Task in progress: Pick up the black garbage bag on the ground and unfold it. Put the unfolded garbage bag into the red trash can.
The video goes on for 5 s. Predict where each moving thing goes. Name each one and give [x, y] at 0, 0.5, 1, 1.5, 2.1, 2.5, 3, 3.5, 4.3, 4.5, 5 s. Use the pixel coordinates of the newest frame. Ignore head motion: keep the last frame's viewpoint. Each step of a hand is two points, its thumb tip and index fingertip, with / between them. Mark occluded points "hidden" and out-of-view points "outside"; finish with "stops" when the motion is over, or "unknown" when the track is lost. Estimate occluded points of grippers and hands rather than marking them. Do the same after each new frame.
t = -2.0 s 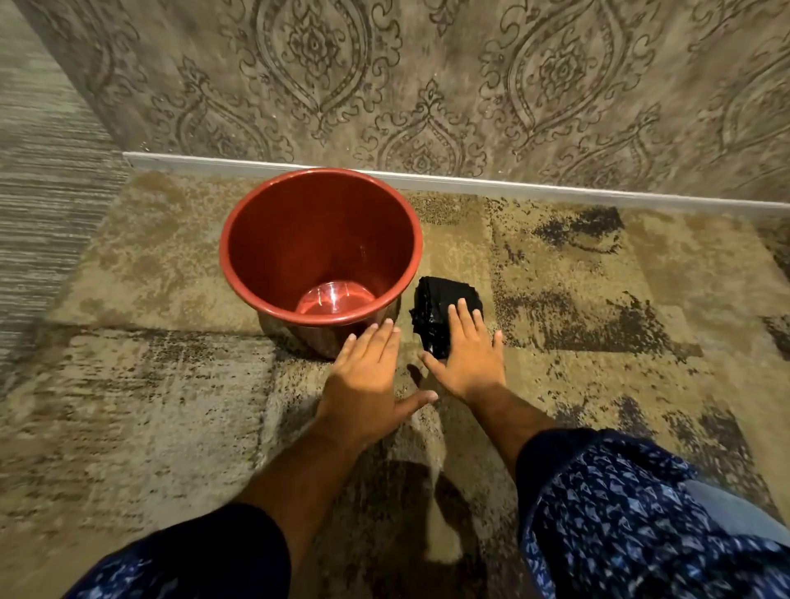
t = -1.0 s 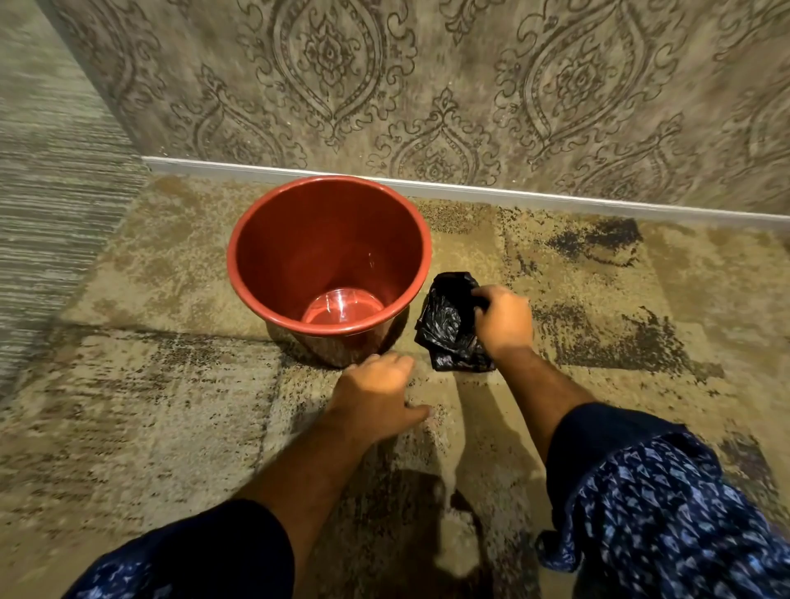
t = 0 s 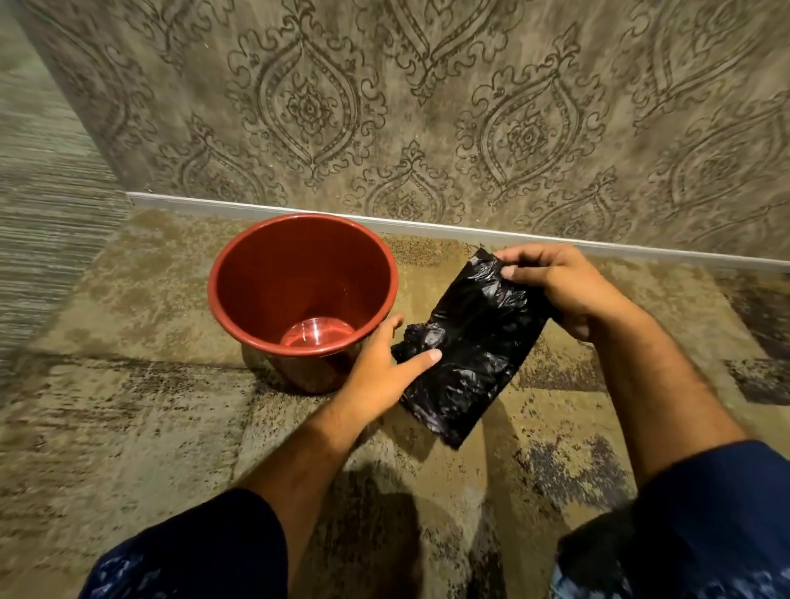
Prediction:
black garbage bag: [475, 346] [445, 343] [424, 347] [430, 346] [434, 326] [416, 282] [343, 242] [353, 238] [372, 284] [364, 286] [372, 259]
left hand: [438, 352]/[406, 313] [423, 322]/[429, 317] [407, 301]/[412, 304] [388, 273]/[415, 293] [379, 345]/[378, 343] [330, 263]/[341, 270] [274, 331]/[269, 351] [272, 252]/[272, 239] [405, 254]/[404, 234] [383, 226]/[395, 228] [362, 193]/[377, 210]
right hand: [504, 277]/[488, 261] [478, 275]/[477, 279] [446, 377]/[408, 309] [441, 358]/[405, 290] [547, 277]/[549, 268] [556, 259]/[555, 266] [507, 237]/[500, 233] [491, 231]/[488, 221] [404, 248]/[405, 245] [409, 259]/[413, 241] [409, 263]/[432, 209]

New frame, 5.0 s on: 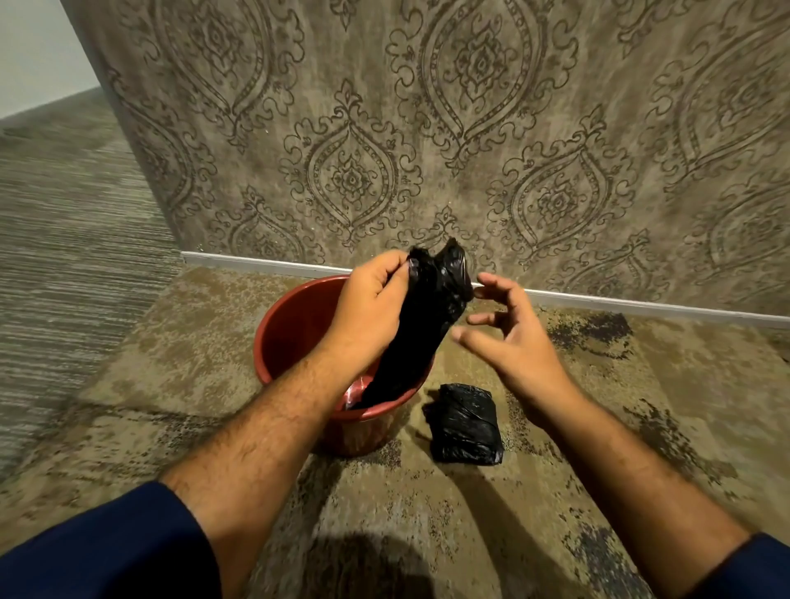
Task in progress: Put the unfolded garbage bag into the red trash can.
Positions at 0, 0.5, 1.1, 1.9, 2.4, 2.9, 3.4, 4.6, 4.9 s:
black garbage bag: [417, 327] [404, 282] [398, 320] [428, 366] [428, 356] [422, 341] [428, 322] [351, 351] [341, 361]
left hand: [410, 266]/[423, 281] [378, 203]/[390, 188] [242, 300]/[246, 281] [431, 347]/[434, 321] [423, 317]/[418, 315] [403, 272]/[407, 274] [440, 271]/[409, 308] [300, 290]/[294, 276] [299, 290]/[312, 288]
right hand: [453, 332]/[475, 279] [422, 386]/[423, 353] [494, 356]/[446, 310] [468, 367]/[465, 330] [458, 327]/[444, 317] [464, 333]/[454, 329] [461, 309]/[446, 304] [414, 323]/[410, 312] [357, 363]/[347, 337]

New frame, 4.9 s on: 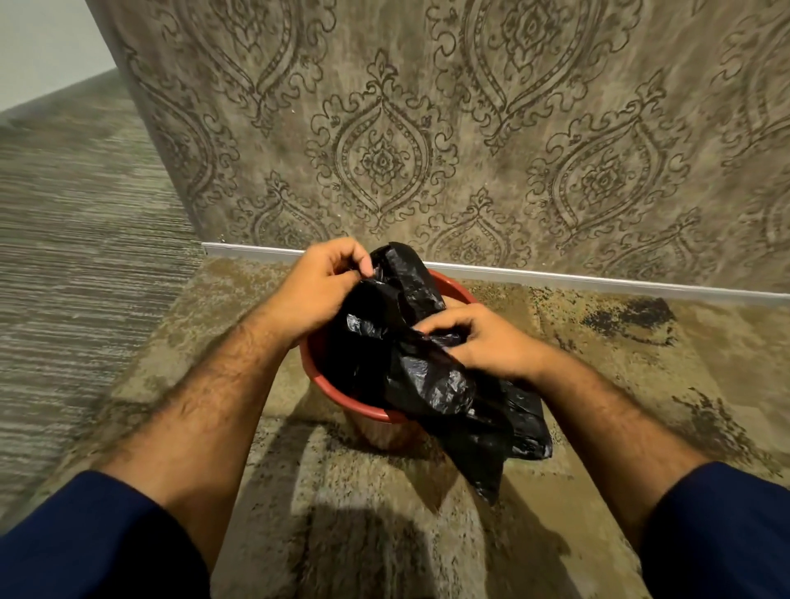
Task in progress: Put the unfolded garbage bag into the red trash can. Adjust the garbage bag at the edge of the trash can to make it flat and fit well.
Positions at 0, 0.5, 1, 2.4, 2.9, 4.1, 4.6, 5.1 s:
black garbage bag: [405, 358] [405, 333] [399, 332] [396, 327] [392, 320] [394, 324] [401, 336] [402, 338]
left hand: [355, 282]/[372, 278] [319, 334]/[336, 289] [293, 320]/[314, 285] [321, 312]/[326, 288] [313, 314]/[328, 277] [325, 345]/[329, 333] [324, 368]/[307, 343] [317, 391]/[317, 399]
right hand: [421, 360]/[409, 331] [477, 309]/[460, 273] [498, 314]/[500, 301] [467, 299]/[457, 289] [455, 302]/[443, 303] [471, 346]/[452, 321] [470, 376]/[483, 316] [493, 395]/[485, 348]

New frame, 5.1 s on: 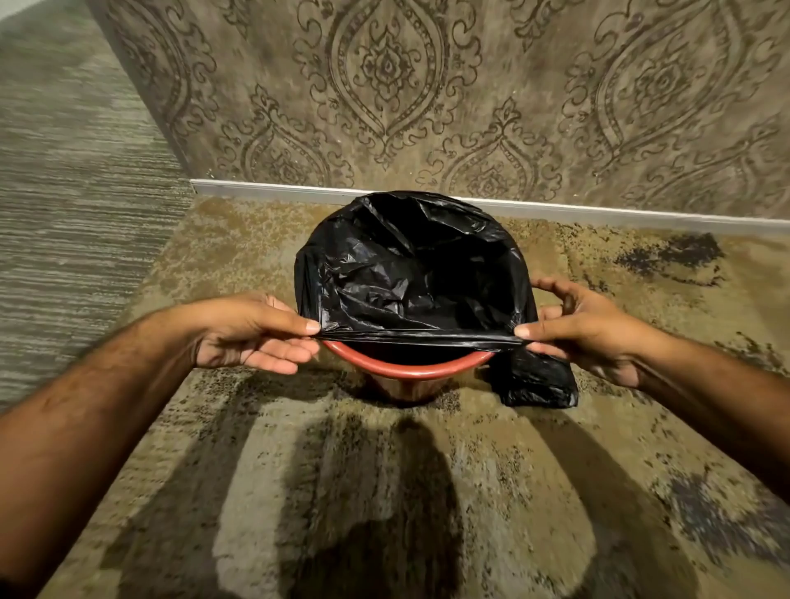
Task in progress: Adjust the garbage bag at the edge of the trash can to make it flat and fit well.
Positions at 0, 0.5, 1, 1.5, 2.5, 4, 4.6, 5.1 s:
black garbage bag: [413, 274] [412, 287] stops
left hand: [313, 337]/[315, 347] [312, 375]/[316, 363] [334, 376]/[343, 367] [334, 378]/[340, 369] [289, 262]/[301, 267] [280, 276]/[299, 273] [322, 283]/[312, 279] [333, 298]/[340, 306]
right hand: [523, 340]/[513, 287] [503, 381]/[501, 293] [475, 361]/[465, 345] [476, 388]/[473, 386] [493, 247]/[495, 226] [487, 236]/[479, 226] [503, 280]/[511, 279] [501, 316]/[492, 314]

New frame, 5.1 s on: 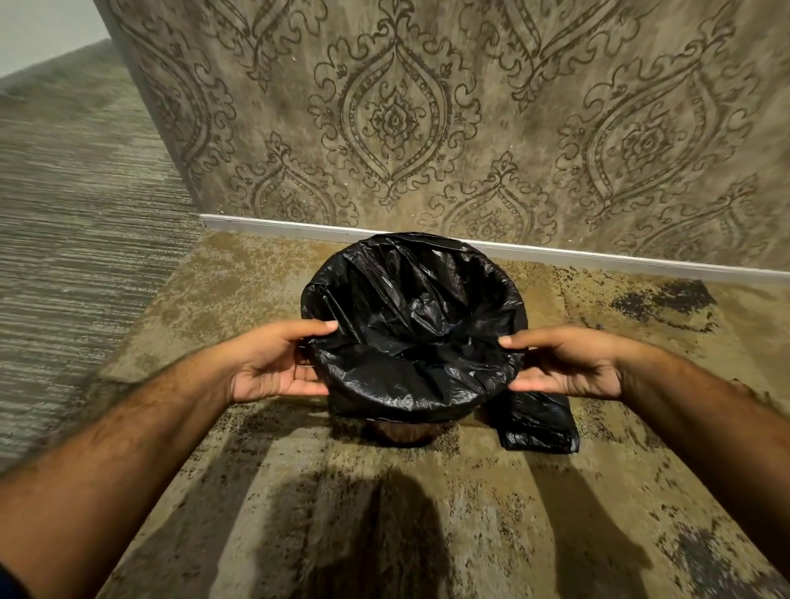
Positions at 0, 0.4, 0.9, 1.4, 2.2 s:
black garbage bag: [413, 326] [414, 326] [409, 317] [394, 267] [389, 208]
red trash can: [411, 348] [412, 347] [407, 339] [394, 279] [391, 243]
left hand: [337, 335]/[342, 343] [323, 324]/[328, 334] [317, 334]/[299, 323] [311, 288]/[307, 274] [312, 316]/[308, 294]
right hand: [502, 358]/[492, 355] [515, 342]/[514, 346] [493, 355]/[487, 348] [466, 303]/[468, 293] [437, 235]/[438, 233]

